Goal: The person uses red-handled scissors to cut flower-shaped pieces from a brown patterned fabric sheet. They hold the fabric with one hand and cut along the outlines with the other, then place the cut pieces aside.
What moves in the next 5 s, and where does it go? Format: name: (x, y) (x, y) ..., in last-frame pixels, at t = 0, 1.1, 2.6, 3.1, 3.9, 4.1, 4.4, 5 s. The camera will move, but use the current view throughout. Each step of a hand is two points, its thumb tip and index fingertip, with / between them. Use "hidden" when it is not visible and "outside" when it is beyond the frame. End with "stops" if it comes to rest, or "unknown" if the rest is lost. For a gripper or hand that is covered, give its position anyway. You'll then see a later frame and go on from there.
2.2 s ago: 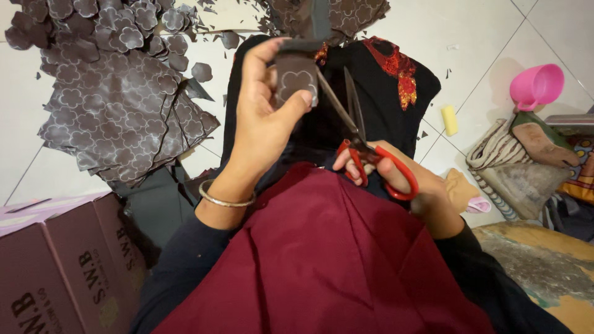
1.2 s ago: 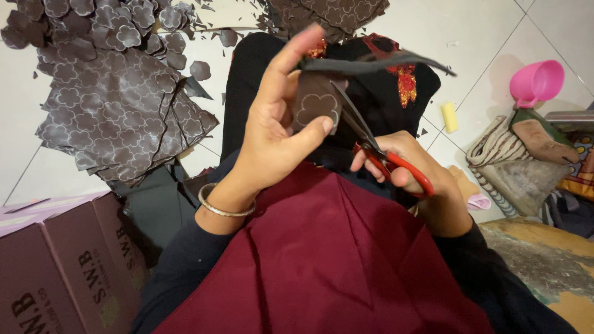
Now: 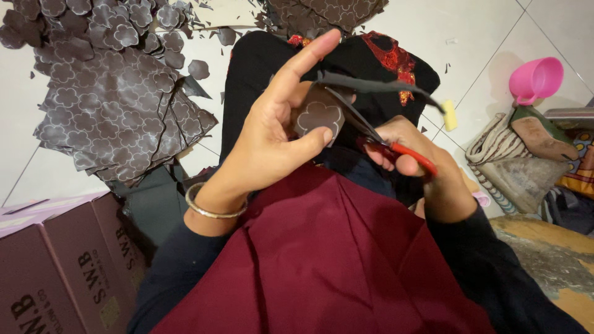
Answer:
red-handled scissors: (379, 142) (378, 141) (373, 143) (385, 122) (379, 60) (367, 62) (367, 54) (317, 105)
brown flower-patterned fabric sheet: (367, 85) (370, 102) (376, 99) (335, 54) (330, 48) (300, 23) (286, 22) (286, 22)
brown flower-shaped fabric piece: (320, 119) (318, 119) (323, 124) (314, 90) (330, 79) (325, 90) (312, 95) (285, 72)
left hand: (329, 135)/(322, 38) (324, 137)/(342, 29) (322, 142)/(335, 20) (324, 104)/(299, 18) (280, 80)/(289, 69) (288, 80)/(302, 66) (303, 90)/(305, 77) (280, 73)/(270, 68)
right hand: (416, 163)/(389, 158) (402, 161)/(387, 160) (423, 155)/(384, 171) (419, 148)/(364, 150) (350, 84)/(353, 84) (343, 94)/(348, 88) (341, 88)/(337, 80) (320, 124)/(304, 124)

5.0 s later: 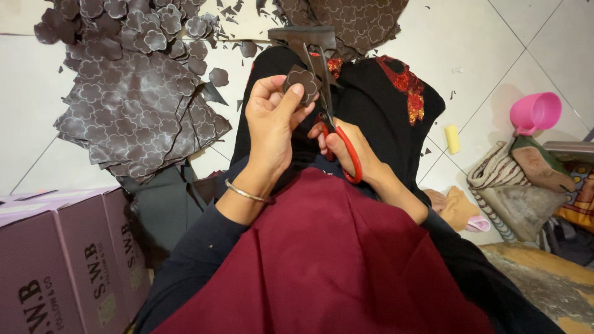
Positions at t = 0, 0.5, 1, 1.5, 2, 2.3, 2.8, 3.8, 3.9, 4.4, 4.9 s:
red-handled scissors: (329, 119) (327, 117) (328, 118) (329, 121) (330, 122) (329, 116) (336, 105) (343, 99) stops
brown flower-patterned fabric sheet: (306, 41) (306, 41) (306, 41) (306, 41) (306, 41) (306, 41) (306, 41) (312, 68) (311, 72) (314, 75) (304, 75)
brown flower-shaped fabric piece: (302, 85) (303, 88) (304, 90) (305, 91) (303, 90) (290, 81) (104, 51) hidden hidden hidden hidden
left hand: (297, 86)/(288, 81) (301, 91)/(291, 86) (307, 96)/(293, 87) (308, 96)/(294, 88) (307, 96)/(293, 87) (294, 86)/(285, 69) (129, 45)/(83, 48) (290, 74)/(304, 28) (283, 79)/(298, 32) (310, 83)/(306, 57) (304, 95)/(285, 66)
right hand: (332, 137)/(314, 136) (333, 136)/(316, 141) (343, 140)/(323, 147) (349, 142)/(314, 147) (350, 140)/(326, 151) (327, 121)/(317, 141) (323, 106)/(310, 123) (322, 98)/(311, 104) (319, 99)/(308, 105) (316, 103)/(307, 107) (316, 101)/(312, 103)

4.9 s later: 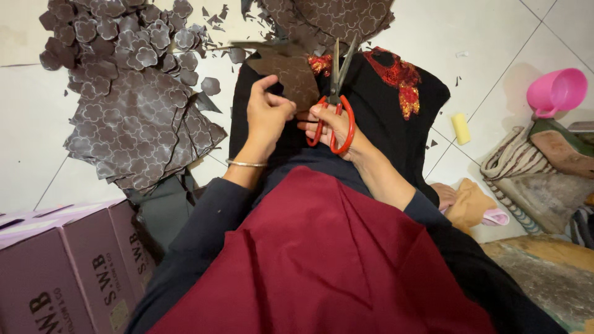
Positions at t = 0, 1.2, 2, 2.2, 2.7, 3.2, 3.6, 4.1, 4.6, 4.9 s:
red-handled scissors: (334, 96) (402, 102) (410, 113) (411, 113) (389, 130) (374, 161) (385, 150) (365, 137) (357, 154) (352, 160)
brown flower-patterned fabric sheet: (293, 76) (291, 88) (300, 90) (299, 91) (294, 94) (297, 104) (297, 101) (265, 94) (231, 80) (239, 82)
left hand: (297, 96)/(277, 68) (311, 113)/(317, 132) (310, 120)/(313, 111) (313, 118)/(312, 107) (301, 120)/(302, 105) (300, 126)/(303, 115) (321, 142)/(313, 104) (306, 132)/(312, 132) (271, 114)/(273, 122) (278, 123)/(281, 124)
right hand: (310, 101)/(307, 102) (351, 126)/(360, 112) (355, 133)/(368, 121) (357, 131)/(369, 119) (340, 149)/(352, 135) (337, 179)/(328, 169) (338, 163)/(333, 150) (343, 165)/(338, 142) (353, 181)/(345, 159) (351, 194)/(346, 171)

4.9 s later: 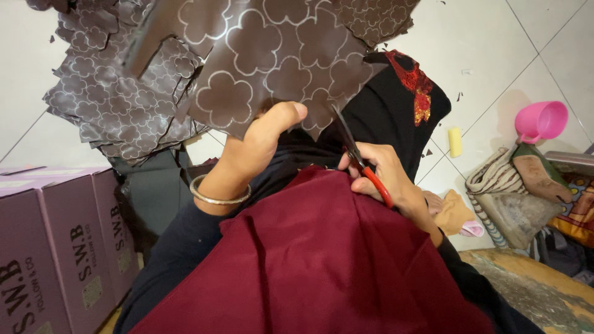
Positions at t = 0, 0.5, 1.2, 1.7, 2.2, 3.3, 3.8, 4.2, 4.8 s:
red-handled scissors: (357, 158) (358, 161) (365, 166) (368, 167) (368, 166) (372, 167) (371, 166) (369, 164) (368, 161)
brown flower-patterned fabric sheet: (274, 58) (272, 56) (275, 59) (283, 61) (284, 62) (307, 76) (307, 73) (304, 73) (298, 77)
left hand: (296, 109)/(298, 110) (302, 111)/(305, 111) (309, 119)/(295, 143) (320, 125)/(286, 148) (325, 127)/(294, 149) (345, 144)/(349, 135) (343, 147)/(340, 133) (347, 142)/(343, 113) (352, 137)/(356, 147)
right hand: (355, 191)/(347, 168) (360, 196)/(350, 172) (371, 198)/(361, 180) (383, 198)/(368, 183) (383, 200)/(366, 181) (409, 198)/(367, 185) (407, 191)/(372, 183) (406, 184)/(359, 176) (407, 192)/(367, 185)

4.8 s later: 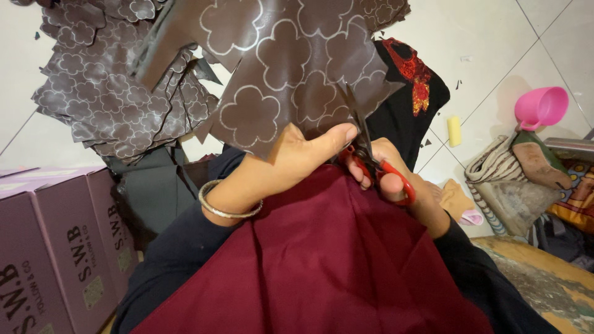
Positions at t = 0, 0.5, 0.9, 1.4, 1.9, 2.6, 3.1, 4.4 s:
red-handled scissors: (367, 153) (366, 154) (374, 154) (385, 152) (390, 148) (398, 151) (368, 129) (374, 153)
brown flower-patterned fabric sheet: (292, 70) (293, 72) (303, 66) (321, 62) (330, 57) (346, 56) (360, 52) (377, 70)
left hand: (349, 129)/(354, 140) (354, 130)/(359, 150) (349, 139)/(349, 150) (353, 152)/(337, 156) (352, 155)/(350, 134) (349, 156)/(344, 131) (325, 57)/(288, 33) (348, 125)/(347, 52)
right hand: (406, 185)/(366, 177) (389, 186)/(359, 176) (399, 175)/(365, 163) (415, 180)/(376, 165) (418, 173)/(390, 164) (420, 138)/(396, 154) (379, 159)/(366, 154) (409, 185)/(358, 171)

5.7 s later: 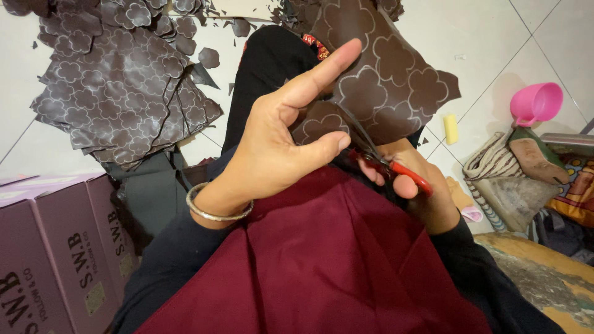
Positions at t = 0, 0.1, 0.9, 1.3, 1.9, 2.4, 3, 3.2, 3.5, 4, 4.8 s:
red-handled scissors: (379, 160) (379, 159) (375, 158) (378, 157) (369, 140) (374, 149) (372, 148) (373, 148) (374, 148) (364, 142) (362, 134)
brown flower-patterned fabric sheet: (381, 79) (381, 79) (381, 77) (382, 83) (358, 59) (374, 82) (375, 81) (379, 84) (381, 81) (349, 56) (347, 54)
left hand: (343, 141)/(347, 58) (344, 140)/(349, 57) (346, 144)/(354, 47) (342, 145)/(357, 55) (343, 106)/(340, 43) (334, 133)/(333, 31) (336, 131)/(322, 13) (337, 132)/(325, 13) (330, 138)/(336, 16) (330, 111)/(324, 17) (337, 98)/(322, 19)
right hand: (401, 178)/(366, 159) (405, 183)/(364, 156) (381, 169)/(366, 171) (415, 180)/(371, 174) (388, 170)/(365, 162) (411, 182)/(365, 171) (403, 162)/(356, 160) (405, 162)/(366, 166) (414, 162)/(374, 168) (399, 168)/(364, 169) (386, 161)/(360, 165)

